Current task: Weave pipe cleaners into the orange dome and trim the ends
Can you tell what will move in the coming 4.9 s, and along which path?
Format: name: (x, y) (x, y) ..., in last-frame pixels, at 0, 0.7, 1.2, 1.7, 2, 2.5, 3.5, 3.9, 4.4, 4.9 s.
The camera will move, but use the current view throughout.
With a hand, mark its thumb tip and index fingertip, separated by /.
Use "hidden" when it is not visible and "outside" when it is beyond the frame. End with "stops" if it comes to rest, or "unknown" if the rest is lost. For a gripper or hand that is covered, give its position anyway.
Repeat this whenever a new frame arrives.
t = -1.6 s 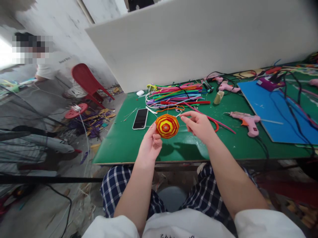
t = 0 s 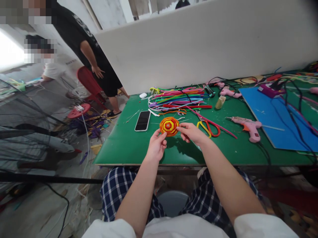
orange, red and yellow woven pipe cleaner dome: (169, 126) (163, 125) (162, 121) (155, 126) (151, 118) (148, 124) stops
scissors with red and yellow handles: (203, 122) (203, 122) (203, 122) (203, 122) (200, 121) (200, 123) (198, 122) (203, 115) (189, 118) (189, 122)
left hand: (167, 132)/(163, 129) (162, 130)/(158, 128) (154, 128)/(157, 124) (149, 120)/(157, 117) (148, 116)/(152, 112) (146, 121)/(150, 117) (148, 123)/(148, 118) (148, 122)/(146, 118) (146, 122)/(149, 117) (150, 123)/(147, 118)
right hand: (176, 127)/(177, 131) (170, 126)/(171, 130) (172, 125)/(169, 124) (167, 140)/(159, 132) (201, 122)/(201, 120) (204, 128)/(206, 122) (196, 126)/(198, 119) (199, 119)/(196, 112) (187, 128)/(187, 113) (183, 125)/(187, 114)

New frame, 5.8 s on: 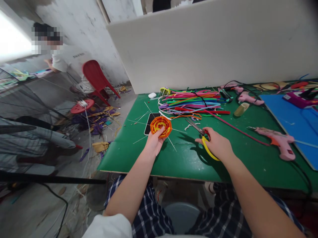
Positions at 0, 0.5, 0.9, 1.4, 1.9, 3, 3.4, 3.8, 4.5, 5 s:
orange, red and yellow woven pipe cleaner dome: (161, 127) (163, 131) (164, 133) (167, 136) (168, 136) (170, 136) (171, 136) (170, 135) (159, 126) (162, 126)
scissors with red and yellow handles: (203, 137) (199, 140) (196, 142) (195, 142) (194, 142) (193, 141) (195, 142) (196, 141) (219, 128) (215, 131)
left hand: (165, 128)/(164, 124) (166, 130)/(167, 127) (167, 134)/(162, 123) (169, 136)/(167, 128) (172, 137)/(170, 128) (173, 137)/(172, 130) (174, 135)/(173, 131) (172, 137)/(167, 124) (166, 130)/(160, 122) (156, 135)/(161, 120)
right hand: (199, 139)/(204, 131) (195, 144)/(199, 135) (191, 146)/(196, 137) (193, 146)/(195, 137) (193, 146)/(195, 136) (189, 146)/(190, 133) (188, 150)/(190, 133) (190, 148)/(192, 130) (207, 130)/(213, 125) (199, 134)/(209, 120)

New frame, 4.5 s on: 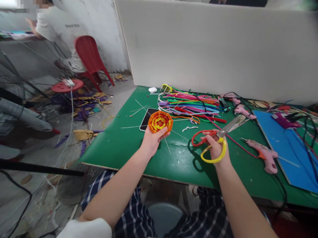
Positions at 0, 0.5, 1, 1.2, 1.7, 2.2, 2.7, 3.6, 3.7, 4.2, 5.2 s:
orange, red and yellow woven pipe cleaner dome: (160, 124) (165, 124) (164, 133) (169, 139) (179, 150) (180, 152) stops
scissors with red and yellow handles: (220, 136) (215, 137) (204, 144) (208, 151) (207, 157) (204, 157) stops
left hand: (167, 129)/(161, 119) (158, 132)/(164, 117) (165, 132)/(164, 125) (169, 138)/(169, 130) (178, 150)/(180, 139) (179, 152)/(181, 140) (179, 151)/(182, 140) (179, 152)/(181, 142) (179, 152)/(181, 142) (179, 153)/(182, 144) (178, 153)/(183, 145)
right hand: (208, 135)/(214, 131) (199, 138)/(210, 126) (198, 148)/(200, 138) (203, 156)/(204, 143) (204, 165)/(203, 150) (201, 164)/(202, 150) (202, 165)/(202, 150) (198, 165)/(200, 150) (199, 164)/(200, 151) (205, 162)/(199, 153) (205, 162)/(198, 153)

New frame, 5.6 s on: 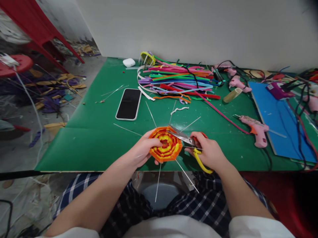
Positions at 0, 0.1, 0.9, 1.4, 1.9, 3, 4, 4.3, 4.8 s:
left hand: (164, 144)/(170, 134) (164, 144)/(170, 133) (164, 144)/(169, 133) (164, 144)/(170, 133) (171, 142)/(172, 131) (168, 145)/(173, 137) stops
right hand: (190, 148)/(191, 140) (190, 148)/(190, 140) (189, 152)/(190, 139) (189, 151)/(190, 140) (189, 148)/(191, 138) (193, 146)/(192, 136) (188, 148)/(191, 133) (194, 145)/(191, 133) (196, 141)/(191, 135)

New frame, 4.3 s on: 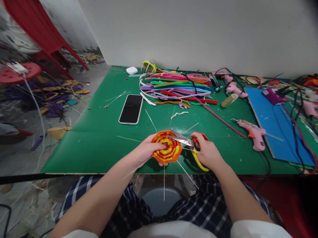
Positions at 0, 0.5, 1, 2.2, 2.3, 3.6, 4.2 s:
orange, red and yellow woven pipe cleaner dome: (167, 147) (167, 148) (166, 145) (162, 139) (160, 137) (164, 139) (164, 140)
scissors with red and yellow handles: (192, 144) (193, 145) (192, 143) (209, 138) (212, 134) (192, 142) (192, 142)
left hand: (168, 147)/(173, 139) (168, 148)/(173, 141) (168, 145)/(172, 137) (165, 139)/(166, 134) (163, 137)/(164, 133) (166, 140)/(168, 132) (167, 141)/(169, 133)
right hand: (194, 148)/(190, 137) (196, 144)/(190, 138) (195, 143)/(191, 138) (196, 143)/(203, 126) (198, 143)/(206, 125) (188, 147)/(191, 132) (187, 147)/(190, 132)

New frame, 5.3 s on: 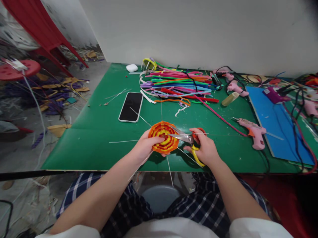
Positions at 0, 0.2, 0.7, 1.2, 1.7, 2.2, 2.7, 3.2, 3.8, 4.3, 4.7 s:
right hand: (186, 146)/(189, 131) (186, 146)/(189, 131) (192, 143)/(189, 130) (191, 143)/(190, 128) (187, 143)/(190, 131) (188, 144)/(190, 129) (188, 143)/(190, 131) (188, 145)/(188, 131) (189, 146)/(187, 128) (192, 142)/(187, 133) (193, 143)/(187, 134)

